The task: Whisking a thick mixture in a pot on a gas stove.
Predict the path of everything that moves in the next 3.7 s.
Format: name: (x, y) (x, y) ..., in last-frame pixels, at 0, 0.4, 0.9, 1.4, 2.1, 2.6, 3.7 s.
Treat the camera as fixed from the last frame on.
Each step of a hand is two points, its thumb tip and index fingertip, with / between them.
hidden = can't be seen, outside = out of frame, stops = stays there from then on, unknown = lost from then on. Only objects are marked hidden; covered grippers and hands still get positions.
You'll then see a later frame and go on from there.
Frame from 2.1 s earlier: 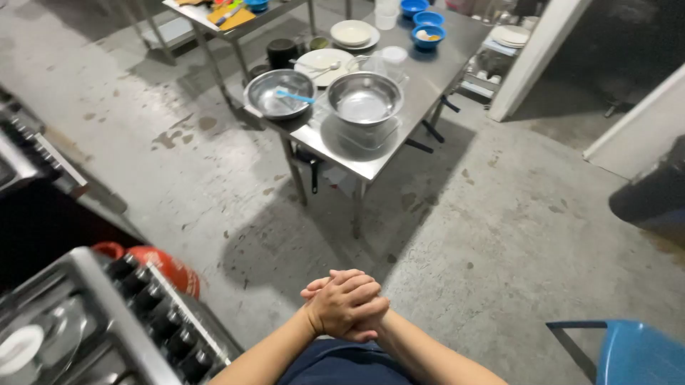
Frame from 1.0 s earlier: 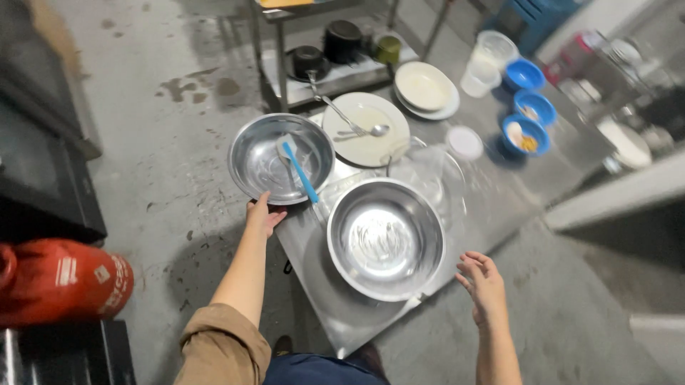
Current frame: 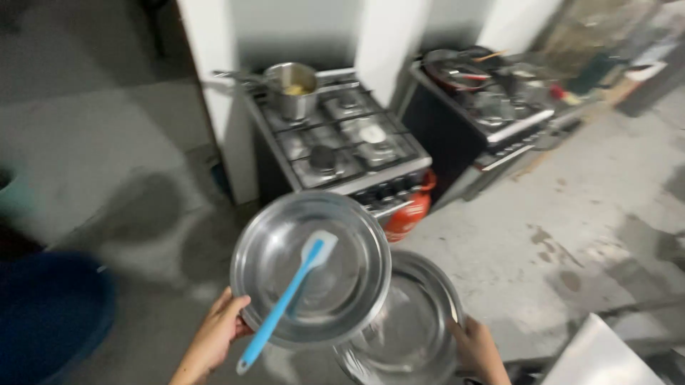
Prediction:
wide steel mixing bowl: (311, 268) (90, 317) (57, 291) outside outside outside outside
deep steel mixing bowl: (405, 321) (198, 306) hidden hidden outside outside outside
blue silicone spatula: (287, 298) (60, 366) (45, 318) outside outside outside outside
left hand: (243, 299)/(249, 291) (66, 379)/(75, 377) (25, 353)/(24, 343) unknown
right hand: (449, 322)/(460, 339) (242, 269)/(246, 269) (134, 247)/(136, 243) (79, 163)/(91, 168) (15, 89)/(24, 94) outside outside

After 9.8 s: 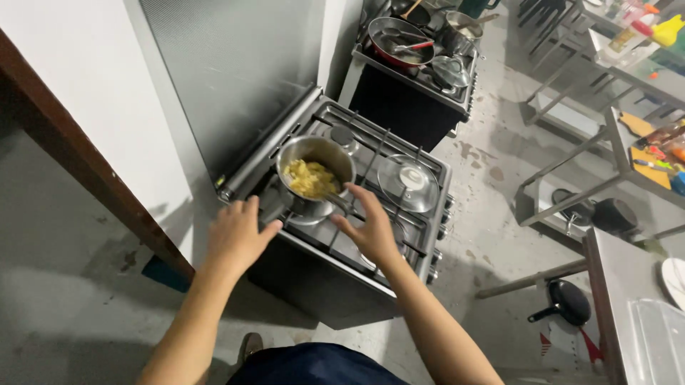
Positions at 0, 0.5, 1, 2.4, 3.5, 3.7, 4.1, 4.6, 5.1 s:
steel saucepan with black handle: (315, 174) (316, 171) (314, 164) (317, 164) (321, 169) (320, 168) (318, 170) (322, 170) (331, 176)
metal wire whisk: (334, 198) (368, 166) (371, 147) (363, 178) (365, 153) (344, 164) (347, 156) (347, 158) (355, 158)
left hand: (276, 220)/(254, 197) (307, 243)/(303, 250) (312, 249)/(311, 253) (309, 259)/(302, 259) (310, 261)/(303, 261) (312, 262)/(303, 260) (310, 261)/(303, 259) (312, 261)/(303, 258) (316, 269)/(304, 260)
right hand: (338, 214)/(349, 192) (418, 144)/(397, 162) (398, 109)/(384, 135) (380, 134)/(384, 165) (380, 113)/(375, 143) (382, 132)/(370, 159) (384, 123)/(367, 150) (377, 124)/(366, 150) (391, 125)/(380, 153)

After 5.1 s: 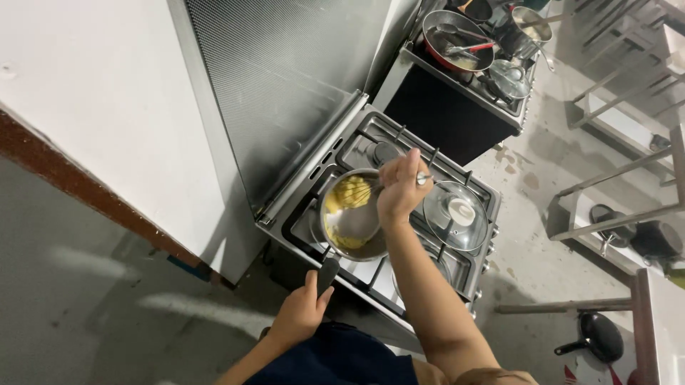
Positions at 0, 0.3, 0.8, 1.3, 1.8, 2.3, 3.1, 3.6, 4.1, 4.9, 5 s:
steel saucepan with black handle: (361, 214) (366, 212) (347, 198) (361, 206) (369, 218) (366, 207) (345, 196) (354, 206) (357, 208) (355, 203) (350, 201)
metal wire whisk: (378, 187) (391, 212) (391, 189) (399, 187) (378, 210) (403, 208) (375, 177) (372, 187) (386, 188) (383, 202) (377, 201)
left hand: (331, 290)/(318, 281) (330, 288)/(316, 277) (329, 282)/(319, 270) (329, 276)/(331, 277) (336, 281)/(329, 277) (332, 275)/(332, 275) (326, 266)/(329, 270) (332, 272)/(328, 274) (334, 276)/(326, 277) stops
right hand: (415, 154)/(401, 180) (419, 172)/(419, 202) (441, 171)/(427, 193) (466, 164)/(441, 194) (396, 173)/(395, 198) (447, 199)/(429, 222) (417, 153)/(398, 177) (417, 155)/(399, 185) (417, 168)/(405, 195) (392, 179)/(388, 205) (391, 166)/(388, 198)

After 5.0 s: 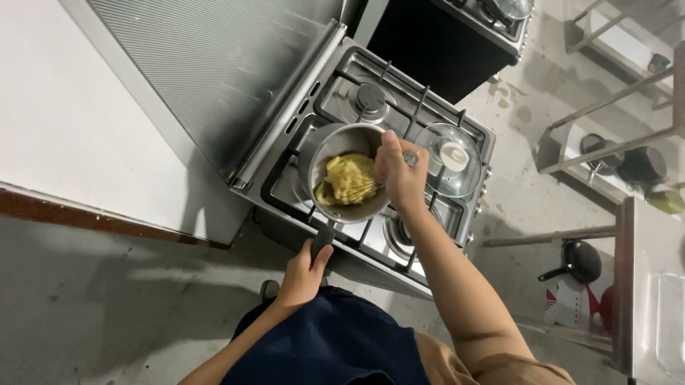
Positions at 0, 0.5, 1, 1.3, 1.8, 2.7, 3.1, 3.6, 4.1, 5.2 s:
metal wire whisk: (375, 174) (380, 159) (369, 179) (356, 176) (361, 177) (362, 178) (354, 169) (358, 174) (395, 161) (381, 170)
left hand: (330, 248)/(323, 249) (326, 250)/(318, 248) (323, 250)/(314, 247) (322, 249)/(313, 248) (321, 247)/(313, 250) (319, 246)/(311, 244) (321, 245)/(313, 247) (327, 239)/(320, 242) (331, 242)/(329, 249) (328, 227)/(326, 232)
right hand: (390, 135)/(387, 171) (454, 128)/(430, 155) (390, 137)/(386, 169) (354, 166)/(359, 186) (374, 129)/(372, 162) (385, 130)/(381, 163) (354, 154)/(350, 161) (382, 138)/(375, 168) (449, 133)/(427, 162) (404, 122)/(393, 152)

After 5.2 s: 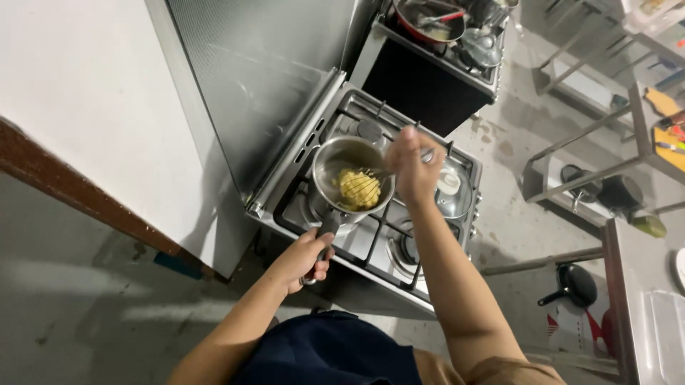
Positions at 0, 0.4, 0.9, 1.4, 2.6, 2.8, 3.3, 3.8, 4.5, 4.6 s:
metal wire whisk: (384, 174) (378, 167) (386, 162) (375, 170) (359, 170) (366, 158) (369, 174) (364, 174) (355, 156) (366, 161)
right hand: (406, 129)/(396, 158) (396, 110)/(386, 132) (407, 107)/(397, 137) (392, 116)/(382, 133) (367, 122)/(366, 148) (384, 123)/(376, 151) (372, 131)/(373, 161) (360, 134)/(357, 157) (374, 119)/(366, 144) (370, 126)/(365, 153)

